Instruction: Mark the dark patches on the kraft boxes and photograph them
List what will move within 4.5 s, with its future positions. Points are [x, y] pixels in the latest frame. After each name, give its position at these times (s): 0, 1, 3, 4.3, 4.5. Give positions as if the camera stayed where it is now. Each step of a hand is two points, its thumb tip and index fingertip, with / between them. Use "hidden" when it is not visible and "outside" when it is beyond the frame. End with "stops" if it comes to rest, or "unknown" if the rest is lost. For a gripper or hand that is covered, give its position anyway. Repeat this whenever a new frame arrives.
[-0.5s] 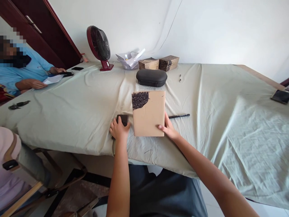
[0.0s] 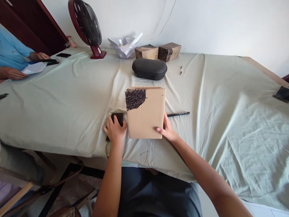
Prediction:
large kraft box with a black-marked corner: [145, 113] [146, 113] [149, 109] [154, 104] [151, 107]
left hand: [122, 122]/[114, 116] [123, 122]/[114, 116] [130, 121]/[137, 110] unknown
right hand: [156, 129]/[159, 105] [159, 128]/[156, 107] [169, 117]/[157, 108] [171, 114]/[160, 109] [164, 121]/[159, 111]

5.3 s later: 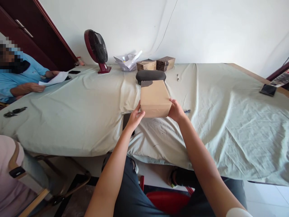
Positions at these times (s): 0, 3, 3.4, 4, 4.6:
large kraft box with a black-marked corner: [155, 99] [167, 103] [163, 102] [154, 102] [151, 100]
left hand: [144, 111]/[143, 101] [162, 138]/[160, 116] [162, 128]/[152, 111] [145, 115]/[138, 101] [146, 112]/[138, 101]

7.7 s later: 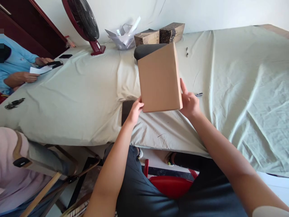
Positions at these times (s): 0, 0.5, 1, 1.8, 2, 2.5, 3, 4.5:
large kraft box with a black-marked corner: [159, 79] [159, 83] [161, 87] [161, 85] [162, 82] [176, 78] [157, 91] [154, 96]
black marker pen: [198, 95] [198, 95] [198, 95] [198, 95] [198, 95] [198, 95] [198, 95] [185, 97]
left hand: [144, 102]/[148, 92] [149, 102]/[140, 88] [153, 111]/[142, 87] [147, 105]/[149, 94] [139, 98]/[150, 97] [153, 107]/[146, 89] [155, 120]/[138, 100] [139, 99]/[130, 79]
right hand: [183, 91]/[174, 81] [175, 97]/[163, 95] [175, 100]/[162, 100] [178, 100]/[166, 93] [176, 101]/[163, 99] [169, 108]/[168, 100] [165, 118]/[159, 104] [183, 98]/[181, 97]

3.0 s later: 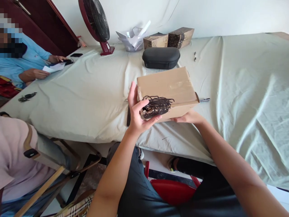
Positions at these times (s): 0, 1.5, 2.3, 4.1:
large kraft box with a black-marked corner: [166, 93] [162, 98] [164, 99] hidden
black marker pen: [205, 100] [193, 101] [202, 110] [214, 77]
left hand: [163, 122]/[149, 102] [148, 100]/[140, 80] [149, 99]/[141, 80] unknown
right hand: [172, 121]/[166, 107] [190, 102]/[187, 101] [194, 108]/[189, 100] [201, 65]/[197, 71]

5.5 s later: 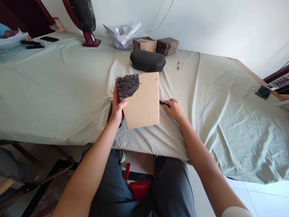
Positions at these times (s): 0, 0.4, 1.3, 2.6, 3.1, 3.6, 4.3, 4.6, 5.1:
large kraft box with a black-marked corner: [139, 100] [139, 100] [156, 99] [157, 97] [155, 97] [151, 95] [155, 97] [156, 98] [153, 99]
black smartphone: [111, 112] [111, 112] [111, 112] [149, 91] [143, 100] [122, 110] [116, 112] stops
black marker pen: [167, 104] [165, 99] [181, 112] stops
left hand: [126, 102]/[122, 84] [126, 102]/[121, 84] [131, 104]/[127, 96] [155, 97]/[136, 66] [151, 98]/[128, 65] [128, 111]/[121, 103] [132, 101]/[138, 93] [136, 119]/[140, 94] [137, 115]/[139, 100]
right hand: [165, 105]/[163, 102] [165, 101]/[162, 99] [156, 117]/[161, 99] [153, 115]/[161, 96] [154, 115]/[160, 95] [154, 115]/[163, 94] [174, 106]/[164, 98] [172, 107]/[165, 99] [167, 113]/[164, 98]

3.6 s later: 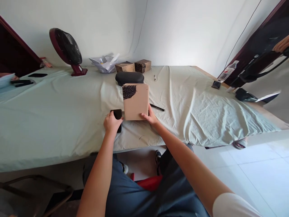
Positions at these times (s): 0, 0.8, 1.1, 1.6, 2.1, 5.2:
large kraft box with a black-marked corner: [136, 102] [140, 103] [140, 103] [138, 104] [143, 107] [135, 108]
left hand: [121, 119]/[115, 114] [123, 109]/[126, 103] [128, 119]/[128, 103] [128, 117]/[128, 107] [128, 115]/[130, 109] [109, 109]/[116, 108]
right hand: [141, 115]/[145, 100] [154, 106]/[147, 103] [153, 107]/[147, 103] [150, 112]/[147, 103] [157, 104]/[154, 100] [152, 106]/[146, 108]

